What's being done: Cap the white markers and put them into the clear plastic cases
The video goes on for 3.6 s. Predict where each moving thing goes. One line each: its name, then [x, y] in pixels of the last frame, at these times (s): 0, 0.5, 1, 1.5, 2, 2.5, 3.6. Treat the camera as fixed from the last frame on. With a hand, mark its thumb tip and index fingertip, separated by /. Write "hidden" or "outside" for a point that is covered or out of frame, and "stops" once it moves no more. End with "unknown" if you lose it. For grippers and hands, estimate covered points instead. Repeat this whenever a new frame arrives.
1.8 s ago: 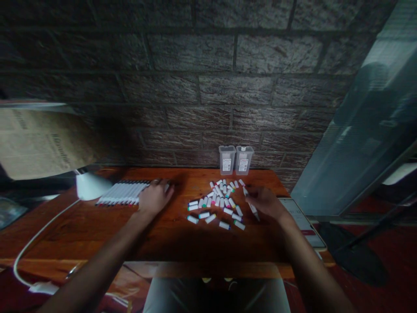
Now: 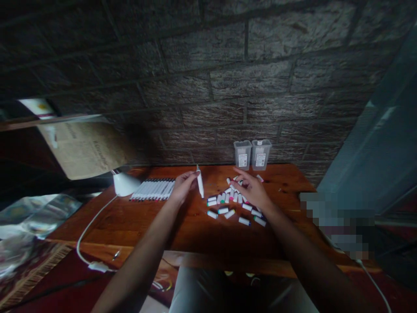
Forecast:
white marker: [200, 182] [188, 190] stops
left hand: [200, 172]/[200, 179] [192, 183]/[189, 186] [188, 187]/[185, 181] [189, 190]/[185, 186] [189, 192]/[183, 188] [189, 191]/[184, 186] [157, 184]/[149, 184]
right hand: [232, 182]/[233, 167] [235, 179]/[235, 168] [235, 179]/[236, 169] [235, 180]/[234, 172] [235, 180]/[234, 174] [235, 181]/[234, 174] [231, 183]/[231, 177]

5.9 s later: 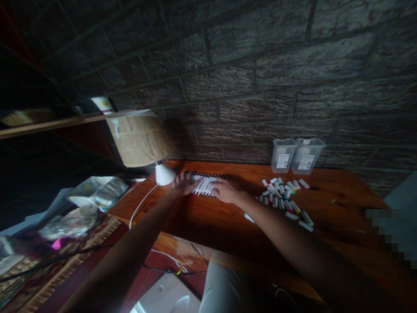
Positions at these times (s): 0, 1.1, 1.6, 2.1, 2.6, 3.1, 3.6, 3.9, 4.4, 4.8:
white marker: [234, 188] [234, 188] [234, 188] [234, 188] [234, 188] [234, 188] [234, 188] [235, 191] [252, 191] [278, 170]
right hand: [212, 190]/[210, 186] [221, 191]/[218, 190] [237, 187]/[232, 180] [274, 180]/[269, 178] [281, 177]/[276, 176] [281, 177]/[277, 176] [281, 177]/[277, 176] [285, 175]/[280, 173] [288, 174]/[283, 172] [286, 179]/[283, 182]

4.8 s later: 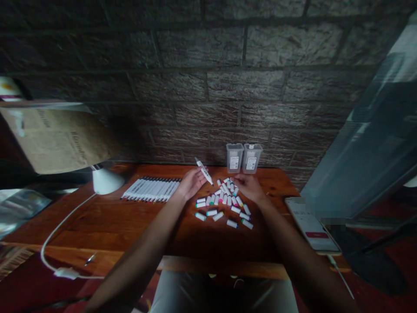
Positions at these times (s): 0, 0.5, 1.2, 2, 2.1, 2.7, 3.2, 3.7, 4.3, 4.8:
white marker cap with purple end: [236, 210] [236, 210] [236, 210] [236, 210] [236, 210] [236, 210] [236, 210] [236, 206] [236, 190] [234, 185]
left hand: [203, 167]/[204, 167] [201, 173]/[201, 168] [206, 178]/[208, 169] [205, 175]/[208, 167] [206, 175]/[208, 167] [203, 175]/[204, 167] [203, 172]/[203, 169] stops
right hand: [234, 179]/[232, 182] [232, 207]/[233, 204] [230, 203]/[231, 203] [236, 187]/[242, 197] [236, 187]/[241, 196] [240, 186]/[241, 189] [244, 182]/[244, 186] [232, 207]/[235, 207] [234, 196]/[231, 189] [233, 189]/[233, 183]

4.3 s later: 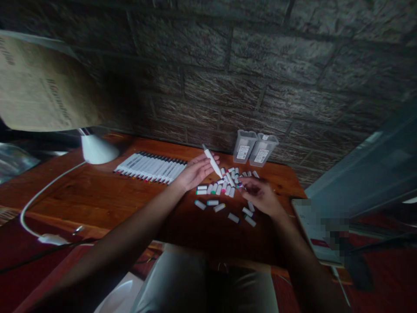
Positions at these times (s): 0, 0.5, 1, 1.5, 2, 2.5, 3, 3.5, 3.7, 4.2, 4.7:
white marker: [212, 163] [213, 163] [215, 163] [218, 170] [215, 162] [225, 178] [230, 187] [233, 188] [232, 187] [230, 188] [220, 167]
white marker cap with purple end: [240, 184] [240, 179] [240, 179] [247, 174] [249, 173] [249, 175] [249, 173] [245, 174] [245, 174] [245, 174] [243, 177]
left hand: [210, 162]/[212, 156] [212, 161]/[211, 159] [214, 162]/[214, 160] [218, 165]/[217, 159] [220, 170]/[222, 159] [228, 178]/[233, 174] [230, 191]/[235, 188] [232, 191]/[238, 190] [230, 190]/[237, 189] [229, 192]/[234, 192] [221, 168]/[223, 165]
right hand: [239, 191]/[236, 183] [240, 184]/[240, 177] [240, 184]/[238, 179] [248, 177]/[248, 173] [249, 176]/[250, 172] [248, 177]/[246, 172] [249, 179]/[250, 170] [246, 183]/[248, 175] [246, 182]/[248, 175] [245, 182]/[247, 175] [242, 184]/[243, 176]

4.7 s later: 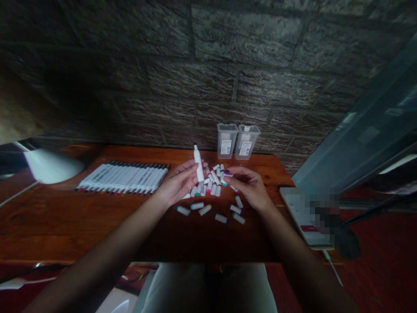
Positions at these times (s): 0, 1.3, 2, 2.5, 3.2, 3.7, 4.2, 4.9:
white marker: [199, 165] [198, 165] [208, 190] [211, 191] [210, 190] [234, 166] [227, 179] [233, 180]
white marker cap with purple end: [225, 173] [217, 182] [231, 166] [225, 171] hidden hidden hidden hidden
left hand: [200, 167]/[202, 163] [200, 169]/[201, 163] [212, 194]/[215, 189] [213, 193]/[217, 189] [214, 187]/[212, 184] [205, 169]/[206, 176] stops
right hand: [224, 181]/[224, 172] [218, 186]/[216, 176] [235, 168]/[237, 162] [226, 177]/[224, 168] [220, 184]/[216, 176] [227, 178]/[229, 180] [225, 192]/[225, 193] [227, 186]/[225, 186]

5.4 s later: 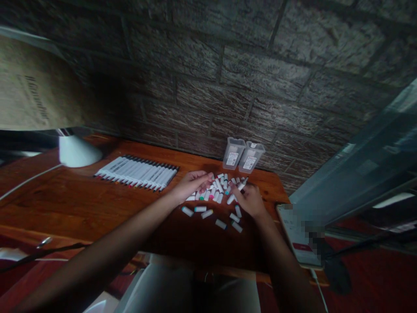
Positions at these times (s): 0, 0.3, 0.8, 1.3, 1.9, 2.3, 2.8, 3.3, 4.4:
white marker: [237, 191] [237, 190] [238, 192] [238, 195] [241, 194] [240, 192] [238, 190] [217, 167] [218, 171]
left hand: [214, 175]/[210, 183] [214, 175]/[210, 183] [213, 176]/[208, 184] [213, 175]/[209, 183] [214, 176]/[209, 185] [212, 174]/[208, 182] [216, 185]/[215, 186] [212, 177]/[213, 175] [210, 177]/[210, 173]
right hand: [231, 186]/[233, 196] [232, 182]/[234, 194] [233, 184]/[236, 198] [238, 180]/[237, 183] [238, 174]/[244, 189] unknown

